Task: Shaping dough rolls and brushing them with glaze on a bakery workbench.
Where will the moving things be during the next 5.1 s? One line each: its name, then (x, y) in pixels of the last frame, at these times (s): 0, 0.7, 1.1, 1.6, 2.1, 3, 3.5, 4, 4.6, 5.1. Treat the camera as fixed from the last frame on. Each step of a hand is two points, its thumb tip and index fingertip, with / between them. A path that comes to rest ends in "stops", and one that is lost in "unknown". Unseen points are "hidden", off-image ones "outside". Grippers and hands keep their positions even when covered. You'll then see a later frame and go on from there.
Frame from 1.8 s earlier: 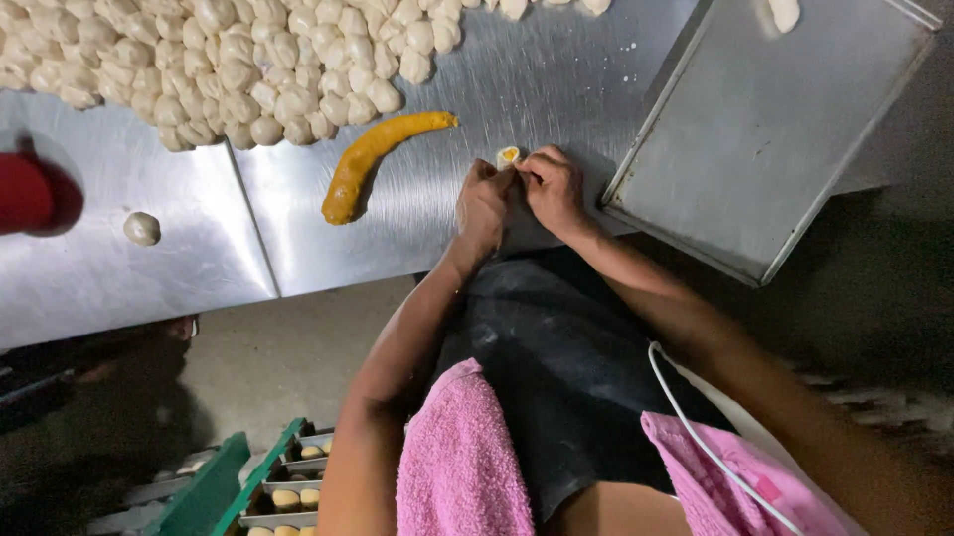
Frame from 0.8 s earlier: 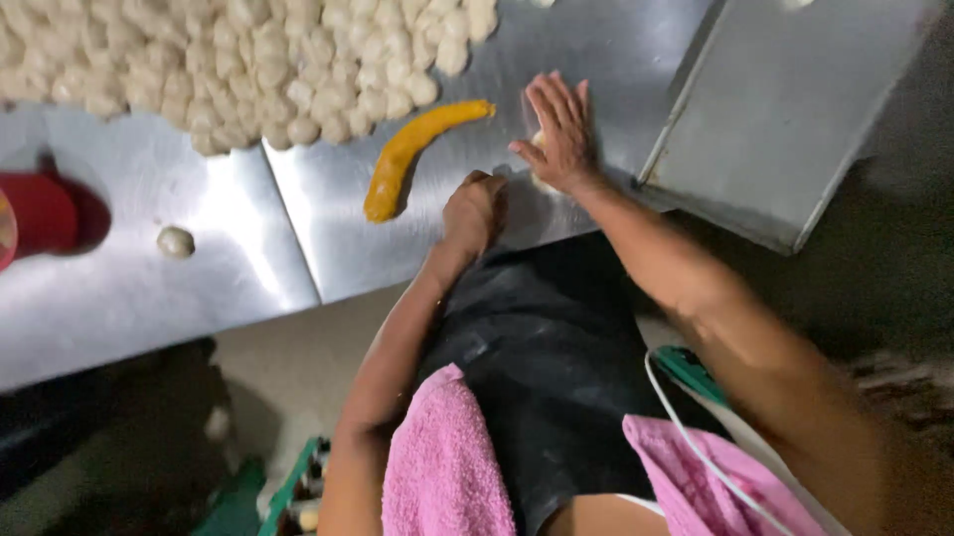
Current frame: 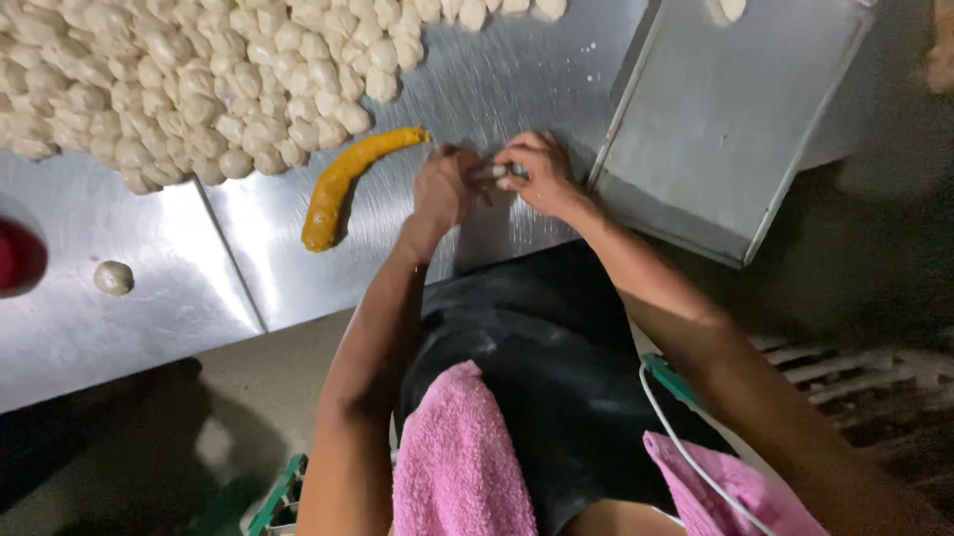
white dough roll: (499, 176) (493, 177) (497, 182) (490, 189) (474, 225) (513, 189) (721, 93) (786, 10) outside (774, 13)
left hand: (485, 187)/(480, 164) (485, 190)/(476, 163) (492, 192)/(479, 169) (481, 195)/(475, 176) (405, 235)/(391, 218) (350, 243)/(340, 241) (486, 212)/(467, 212) (491, 212)/(474, 215) (475, 234)/(459, 235) (324, 193)/(300, 186)
right hand: (507, 174)/(503, 157) (508, 186)/(497, 168) (509, 187)/(499, 167) (505, 200)/(493, 181) (471, 251)/(475, 208) (525, 195)/(525, 180) (734, 107)/(724, 84) (764, 32)/(785, 9) (767, 14)/outside (674, 113)/(695, 89)

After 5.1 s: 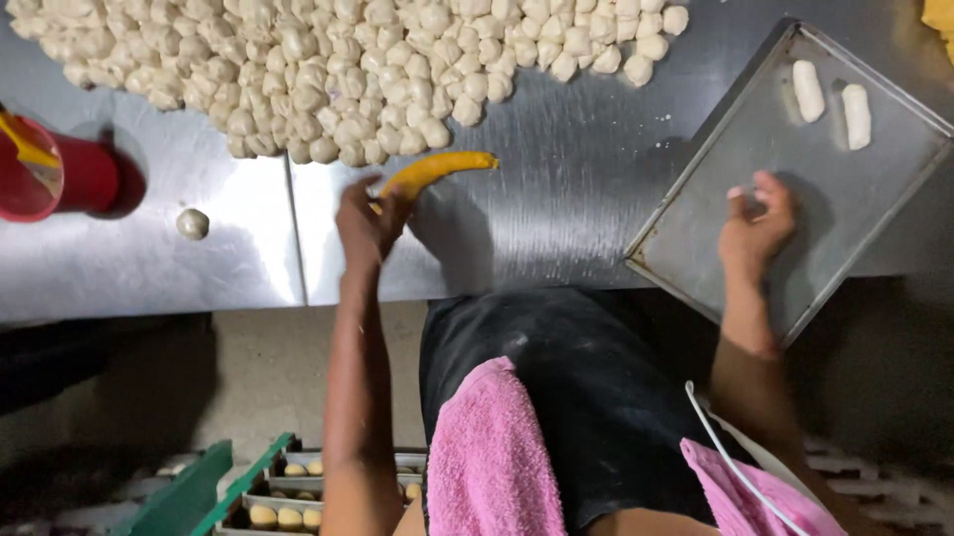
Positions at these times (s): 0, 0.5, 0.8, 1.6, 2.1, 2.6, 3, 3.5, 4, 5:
white dough roll: hidden (325, 89) (351, 194) (366, 261) (471, 178) (555, 202) (550, 191) (533, 207) (543, 204) (561, 200)
small yellow filling piece: hidden hidden hidden (526, 149) (489, 182) (561, 211) (551, 191) hidden hidden hidden
left hand: (396, 190)/(377, 179) (326, 98)/(311, 91) (351, 199)/(348, 177) (360, 258)/(361, 248) (469, 189)/(477, 170) (547, 207)/(547, 194) (551, 210)/(550, 201) (506, 229)/(513, 208) (484, 226)/(486, 219) (559, 210)/(552, 190)
right hand: (736, 192)/(761, 174) (551, 206)/(556, 187) (472, 173)/(474, 150) (525, 153)/(525, 137) (499, 183)/(498, 165) (568, 211)/(562, 198) (567, 210)/(564, 202) (524, 149)/(550, 117) (503, 182)/(523, 139) (566, 215)/(562, 195)

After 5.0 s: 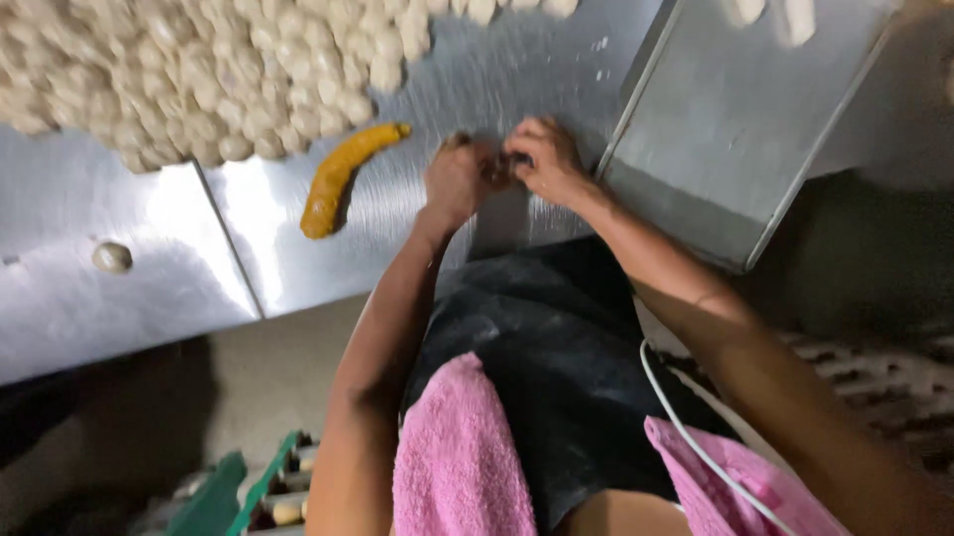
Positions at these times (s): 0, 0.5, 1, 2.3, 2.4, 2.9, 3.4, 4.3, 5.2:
white dough roll: (504, 161) (502, 169) (502, 165) (486, 207) (489, 211) (473, 163) (592, 162) (852, 24) (828, 54)
metal baking tray: (745, 116) (745, 116) (745, 116) (745, 116) (745, 116) (745, 116) (745, 116) (745, 116) (724, 117)
left hand: (504, 172)/(492, 152) (505, 178)/(490, 156) (499, 178)/(481, 155) (445, 224)/(435, 200) (406, 243)/(391, 219) (348, 266)/(333, 258) (457, 221)/(446, 212) (556, 209)/(546, 198) (514, 207)/(508, 184)
right hand: (513, 176)/(503, 156) (515, 175)/(501, 155) (517, 179)/(505, 153) (491, 232)/(482, 206) (471, 247)/(484, 203) (444, 176)/(481, 119) (615, 164)/(593, 145) (861, 51)/(898, 20) (774, 222)/(775, 220)

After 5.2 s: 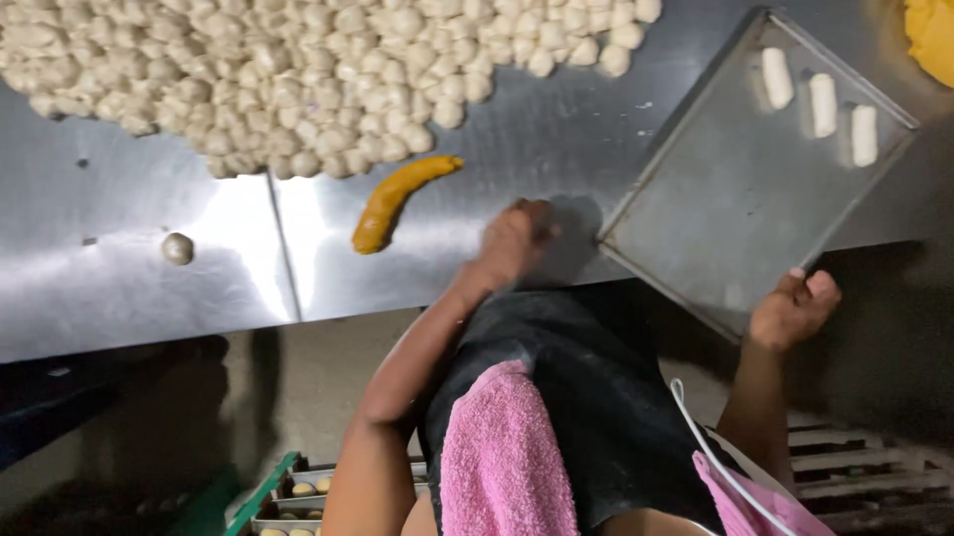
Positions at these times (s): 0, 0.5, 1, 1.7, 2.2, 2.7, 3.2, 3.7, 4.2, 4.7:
white dough roll: hidden (336, 154) (284, 207) (310, 263) (371, 198) (503, 202) (528, 195) (519, 190) (524, 195) (530, 201)
small yellow filling piece: hidden hidden hidden (473, 140) (449, 181) (508, 203) (527, 195) hidden hidden hidden
left hand: (553, 235)/(550, 214) (329, 163)/(327, 143) (284, 209)/(271, 188) (307, 263)/(301, 247) (377, 199)/(378, 192) (500, 197)/(509, 190) (523, 195)/(511, 194) (504, 220)/(517, 203) (456, 224)/(457, 209) (518, 189)/(519, 182)
right hand: (801, 283)/(803, 281) (600, 236)/(620, 219) (438, 176)/(435, 153) (468, 142)/(470, 126) (450, 199)/(444, 170) (517, 201)/(516, 192) (540, 202)/(540, 195) (513, 153)/(528, 132) (476, 170)/(492, 119) (533, 186)/(526, 174)

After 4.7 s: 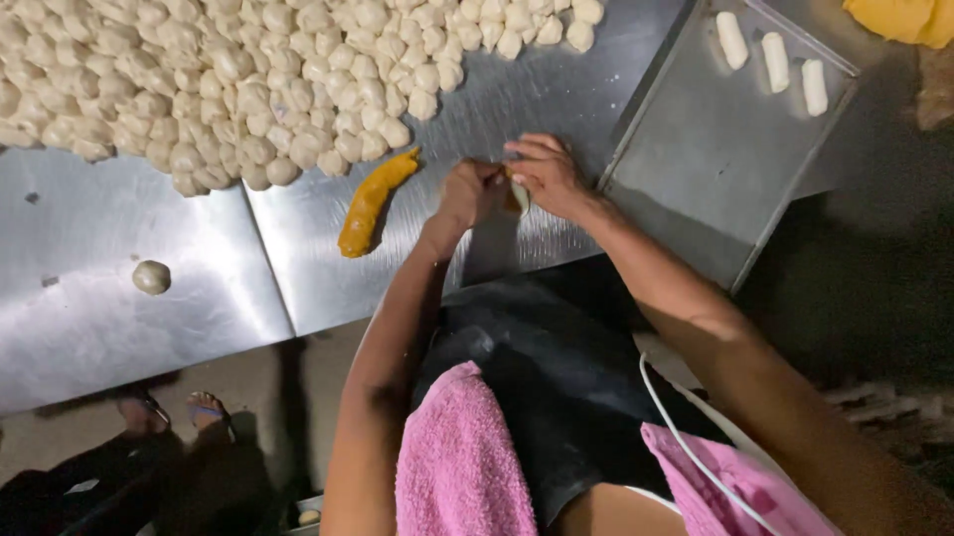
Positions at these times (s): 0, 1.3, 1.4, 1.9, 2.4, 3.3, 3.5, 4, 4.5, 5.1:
white dough roll: (516, 192) (517, 178) (516, 184) (518, 193) (504, 202) (495, 208) (533, 200) (666, 160) (698, 100) (700, 78)
left hand: (503, 182)/(502, 174) (504, 186)/(497, 168) (513, 192)/(502, 172) (508, 199)/(500, 180) (499, 219)/(491, 191) (347, 279)/(337, 277) (386, 261)/(374, 256) (489, 226)/(474, 222) (488, 224)/(470, 227) (413, 209)/(399, 209)
right hand: (516, 177)/(509, 166) (530, 184)/(518, 161) (530, 192)/(519, 172) (526, 198)/(514, 183) (520, 222)/(505, 189) (484, 233)/(505, 183) (537, 204)/(537, 188) (681, 163)/(666, 137) (706, 100)/(711, 89) (706, 97)/(711, 79)

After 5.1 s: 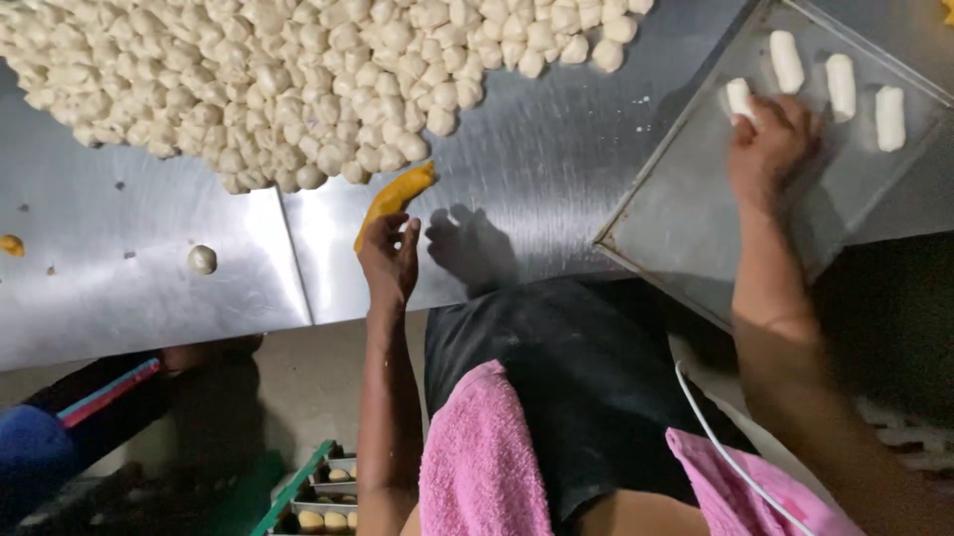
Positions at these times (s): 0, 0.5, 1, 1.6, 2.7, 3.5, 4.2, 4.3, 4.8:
yellow filling log: (392, 198) (392, 198) (385, 224) (397, 210) (425, 215) (409, 216) stops
white dough piece: hidden (341, 141) (276, 274) (273, 313) (330, 248) (500, 215) (518, 201) (516, 201) (461, 210)
small yellow filling piece: hidden hidden hidden hidden hidden (499, 221) (518, 202) (516, 201) hidden
left hand: (416, 223)/(405, 220) (337, 147)/(330, 139) (270, 270)/(257, 261) (273, 313)/(267, 299) (330, 252)/(329, 237) (491, 215)/(498, 209) (525, 222)/(523, 216) (514, 230)/(516, 215) (429, 243)/(429, 224)
right hand: (744, 123)/(749, 105) (540, 187)/(542, 170) (411, 216)/(373, 199) (390, 210)/(394, 155) (461, 223)/(454, 213) (508, 218)/(508, 206) (535, 214)/(531, 210) (534, 210)/(527, 204) (455, 181)/(462, 135)

